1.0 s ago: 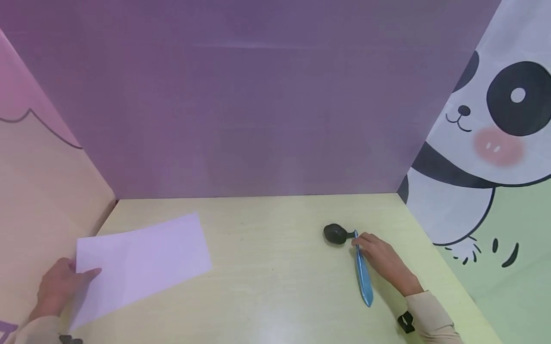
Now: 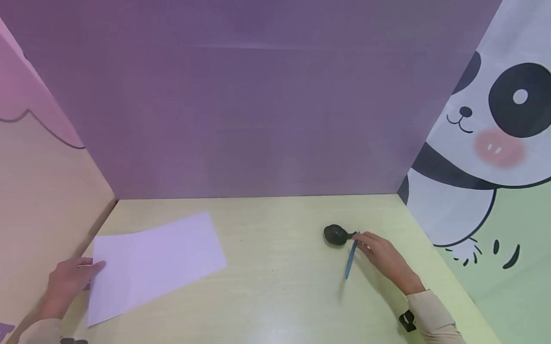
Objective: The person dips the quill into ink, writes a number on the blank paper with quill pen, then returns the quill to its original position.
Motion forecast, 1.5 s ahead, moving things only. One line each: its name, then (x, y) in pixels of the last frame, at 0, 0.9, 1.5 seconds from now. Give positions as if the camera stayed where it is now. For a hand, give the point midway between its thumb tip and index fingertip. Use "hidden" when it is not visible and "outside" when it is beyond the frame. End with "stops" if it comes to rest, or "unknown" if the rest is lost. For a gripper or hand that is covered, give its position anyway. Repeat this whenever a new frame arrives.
white sheet of paper: (158, 262) (173, 262) (184, 262)
blue quill pen: (352, 255) (363, 226) (363, 223)
right hand: (345, 241) (343, 231) (340, 230)

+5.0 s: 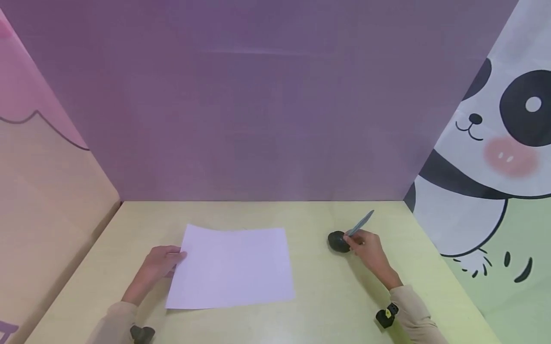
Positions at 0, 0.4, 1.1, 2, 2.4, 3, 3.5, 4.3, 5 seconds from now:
white sheet of paper: (234, 266) (237, 266) (246, 268) (252, 268) (258, 268) (262, 269) (269, 270) (273, 272) (275, 272)
blue quill pen: (358, 226) (358, 224) (354, 220) (336, 220) (324, 222) (318, 221) (313, 223) (298, 227) (293, 225)
left hand: (178, 250) (182, 253) (190, 259) (196, 257) (202, 255) (205, 255) (211, 257) (216, 263) (219, 261)
right hand: (335, 235) (333, 234) (329, 234) (311, 234) (304, 236) (297, 236) (291, 235) (279, 236) (275, 234)

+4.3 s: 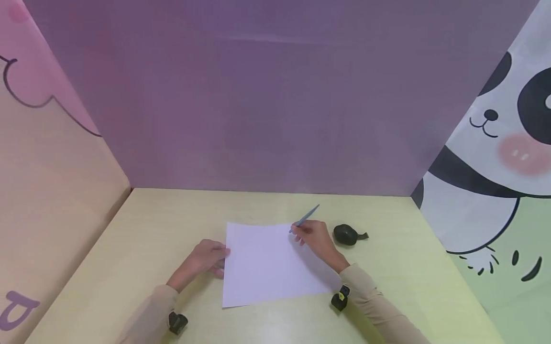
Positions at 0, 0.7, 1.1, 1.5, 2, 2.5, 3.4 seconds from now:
blue quill pen: (304, 219) (299, 216) (294, 215) (290, 217) (286, 219) (284, 221) (281, 226)
right hand: (285, 226) (281, 225) (277, 224) (275, 225) (271, 228) (267, 232) (265, 237)

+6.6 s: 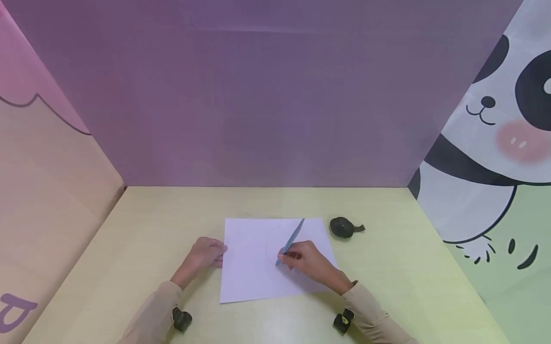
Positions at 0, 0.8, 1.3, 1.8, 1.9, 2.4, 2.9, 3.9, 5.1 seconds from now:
blue quill pen: (290, 242) (292, 241) (295, 238) (296, 235) (297, 234) (298, 232) (299, 231) (299, 229) (295, 225)
right hand: (272, 256) (275, 256) (280, 254) (281, 251) (281, 249) (282, 246) (283, 244) (282, 239) (278, 234)

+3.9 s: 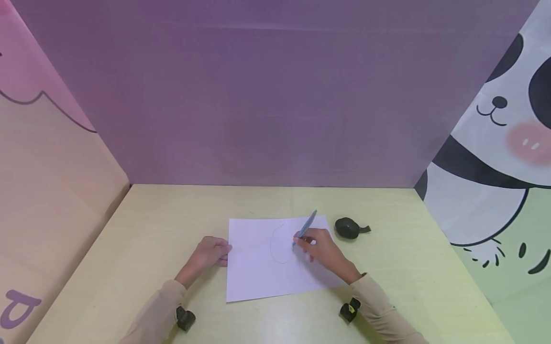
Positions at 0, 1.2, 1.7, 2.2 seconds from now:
blue quill pen: (304, 229) (300, 225) (298, 226) (294, 225)

